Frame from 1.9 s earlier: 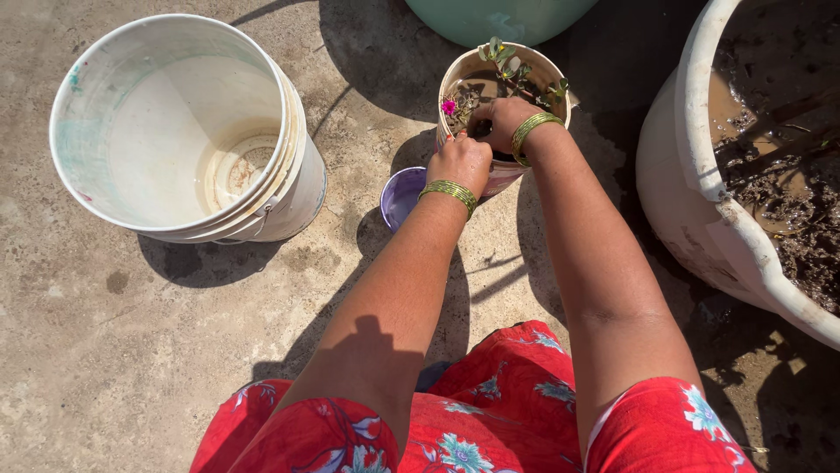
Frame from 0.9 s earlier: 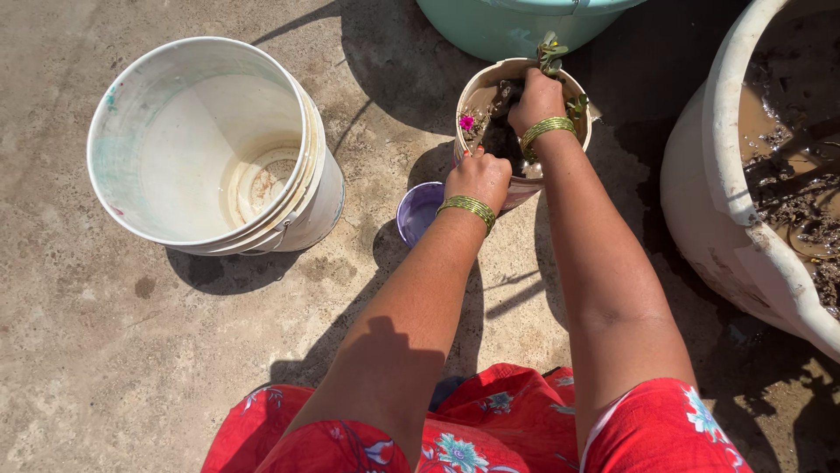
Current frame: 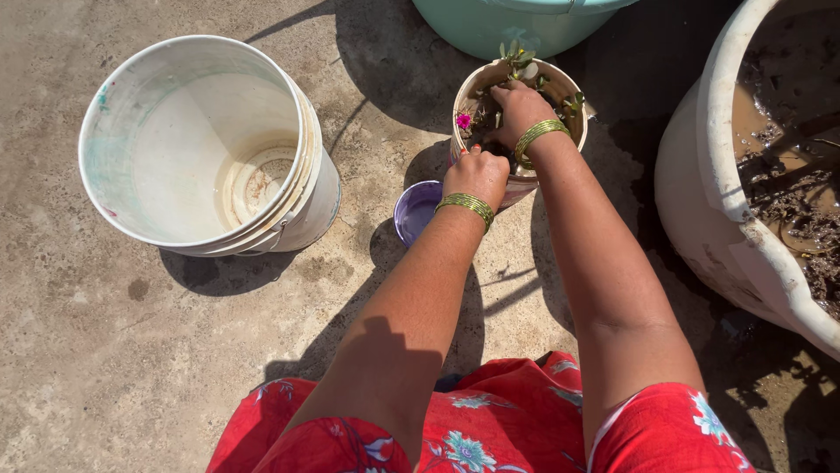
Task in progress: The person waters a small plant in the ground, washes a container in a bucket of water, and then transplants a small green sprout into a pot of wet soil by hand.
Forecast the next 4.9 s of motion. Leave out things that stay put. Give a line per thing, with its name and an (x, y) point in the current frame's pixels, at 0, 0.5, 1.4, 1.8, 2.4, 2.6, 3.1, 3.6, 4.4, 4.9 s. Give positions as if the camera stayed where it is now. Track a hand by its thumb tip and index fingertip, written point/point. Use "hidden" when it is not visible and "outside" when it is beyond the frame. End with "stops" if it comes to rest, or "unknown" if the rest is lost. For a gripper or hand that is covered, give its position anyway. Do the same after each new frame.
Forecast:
right hand: (491, 134)/(492, 102) (504, 141)/(508, 125) (527, 167)/(522, 151) (480, 152)/(492, 121) (510, 154)/(523, 139) (512, 159)/(520, 145) (520, 170)/(536, 156) (521, 154)/(528, 136) (506, 154)/(503, 144) (519, 151)/(523, 131)

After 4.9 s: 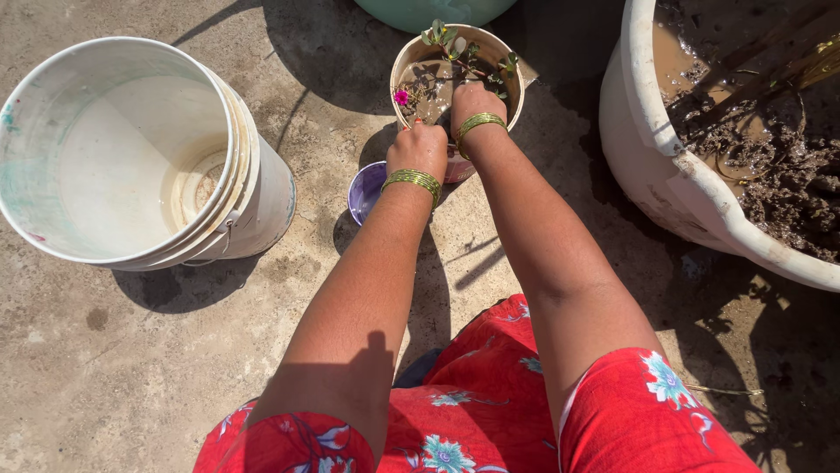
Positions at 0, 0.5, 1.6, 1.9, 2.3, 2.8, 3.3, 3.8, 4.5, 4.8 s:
small purple-lined plastic tub with pink and white label: (370, 192) (370, 192) (370, 192) (382, 198) (392, 222) (430, 182) (401, 197) (409, 189) (409, 176) (412, 177)
left hand: (431, 147)/(428, 145) (425, 145)/(424, 146) (439, 182)/(438, 166) (389, 238)/(388, 239) (395, 224)/(408, 204) (458, 168)/(481, 147) (423, 190)/(447, 165) (462, 158)/(467, 135) (473, 137)/(474, 123) (476, 130)/(477, 113)
right hand: (463, 122)/(465, 101) (454, 118)/(455, 111) (481, 78)/(470, 77) (458, 90)/(451, 70) (451, 84)/(444, 75) (452, 70)/(452, 82) (446, 91)/(448, 87) (430, 102)/(435, 100) (434, 115)/(439, 108) (423, 107)/(431, 92)

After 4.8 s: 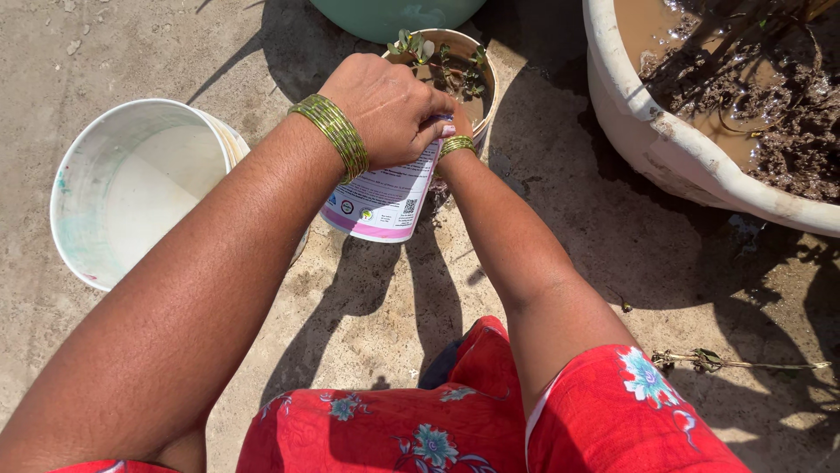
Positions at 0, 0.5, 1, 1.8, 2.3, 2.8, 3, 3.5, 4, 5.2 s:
small purple-lined plastic tub with pink and white label: (383, 181) (375, 202) (389, 193) (358, 203) (395, 204) (388, 193) (408, 196) (394, 225) (406, 169) (479, 117)
left hand: (439, 129)/(441, 112) (430, 177)/(388, 161) (443, 146)/(402, 132) (403, 172)/(373, 150) (435, 177)/(404, 159) (437, 152)/(404, 124) (460, 159)/(413, 143) (440, 201)/(400, 196) (430, 143)/(393, 145) (408, 3)/(420, 34)
right hand: (408, 114)/(414, 98) (414, 106)/(412, 96) (411, 100)/(418, 95) (428, 111)/(426, 102) (405, 92)/(418, 106) (419, 109)/(424, 112) (426, 108)/(427, 106) (447, 89)/(435, 78) (436, 135)/(412, 118) (499, 77)/(500, 54)

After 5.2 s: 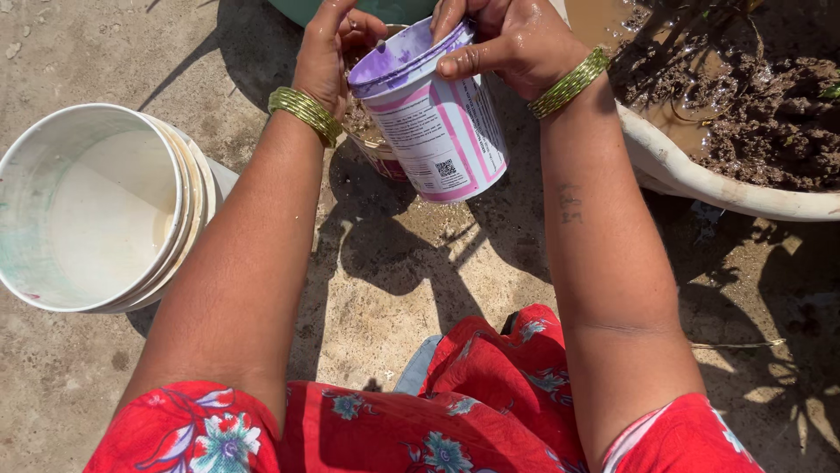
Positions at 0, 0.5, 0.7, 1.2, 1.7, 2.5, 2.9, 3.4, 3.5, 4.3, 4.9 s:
small purple-lined plastic tub with pink and white label: (428, 116) (386, 121) (389, 142) (339, 167) (360, 171) (2, 120) (65, 222) (184, 223) (178, 224) (193, 235) (198, 238)
left hand: (354, 1)/(371, 33) (381, 59)/(354, 68) (379, 56)/(375, 87) (355, 124)/(320, 116) (351, 99)/(345, 121) (64, 136)/(11, 154) (104, 214)/(81, 209) (146, 242)/(136, 240) (147, 240)/(135, 242) (133, 239)/(69, 216) (139, 245)/(89, 220)
right hand: (446, 75)/(446, 51) outside/(421, 12) (391, 44)/(379, 56) (412, 52)/(398, 63) (350, 115)/(363, 93) (204, 75)/outside (147, 217)/(87, 187) (217, 217)/(213, 217) (218, 217)/(212, 215) (207, 206)/(202, 195) (219, 212)/(204, 195)

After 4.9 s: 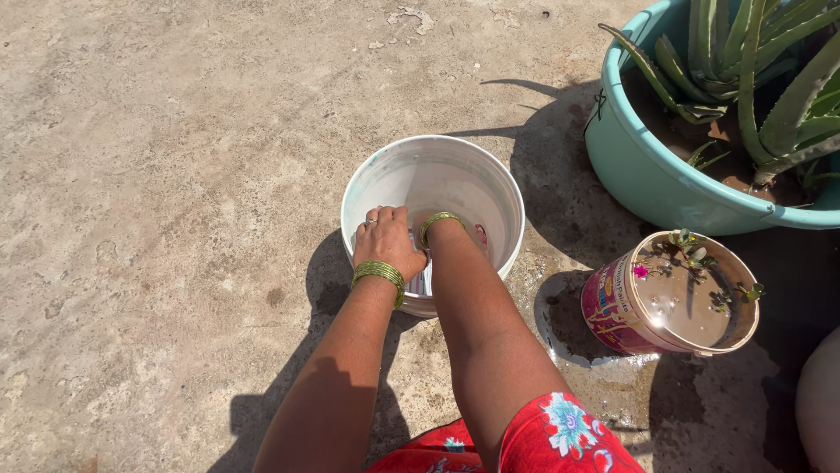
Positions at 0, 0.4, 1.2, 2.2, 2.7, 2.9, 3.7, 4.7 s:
small purple-lined plastic tub with pink and white label: (419, 263) (422, 262) (423, 251) (563, 190) (596, 264) (564, 272) (543, 294) (546, 286)
left hand: (419, 257)/(401, 214) (422, 257)/(401, 220) (406, 258)/(400, 192) (550, 236)/(550, 225) (594, 293)/(587, 282) (557, 300)/(554, 293) (546, 325)/(543, 278) (607, 295)/(593, 265)
right hand: (426, 246)/(422, 224) (428, 250)/(424, 232) (423, 244)/(414, 230) (588, 244)/(600, 219) (616, 298)/(623, 285) (579, 307)/(582, 295) (521, 277)/(512, 274) (690, 239)/(684, 236)

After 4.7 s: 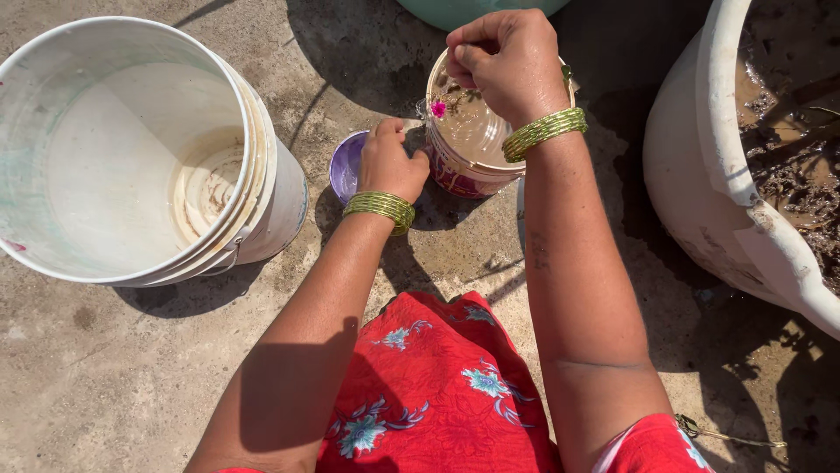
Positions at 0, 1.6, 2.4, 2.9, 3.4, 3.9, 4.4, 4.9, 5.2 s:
small purple-lined plastic tub with pink and white label: (357, 171) hidden outside outside outside outside outside outside outside
left hand: (424, 152)/(399, 121) (784, 183)/(799, 174) outside outside outside outside outside outside outside
right hand: (458, 43)/(454, 42) (758, 147)/outside (747, 183)/(834, 168) outside unknown

